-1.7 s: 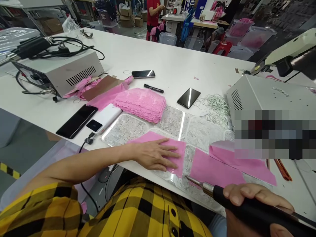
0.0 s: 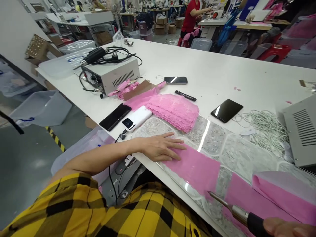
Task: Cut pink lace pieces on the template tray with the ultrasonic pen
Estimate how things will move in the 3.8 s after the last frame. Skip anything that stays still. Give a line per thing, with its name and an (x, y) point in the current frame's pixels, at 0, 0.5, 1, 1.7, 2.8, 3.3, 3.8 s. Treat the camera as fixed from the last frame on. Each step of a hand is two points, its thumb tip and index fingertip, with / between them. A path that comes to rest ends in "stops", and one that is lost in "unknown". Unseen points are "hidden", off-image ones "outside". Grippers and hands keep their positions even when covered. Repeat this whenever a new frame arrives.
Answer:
black ultrasonic cutting pen: hidden hidden (200, 169) (175, 155) (182, 148) (202, 149) (238, 152)
left hand: (172, 161)/(180, 163) (168, 154)/(175, 156) (147, 143)/(159, 150) (150, 145)/(158, 152) (145, 144)/(155, 150) (146, 143)/(155, 148) (174, 153)/(178, 152)

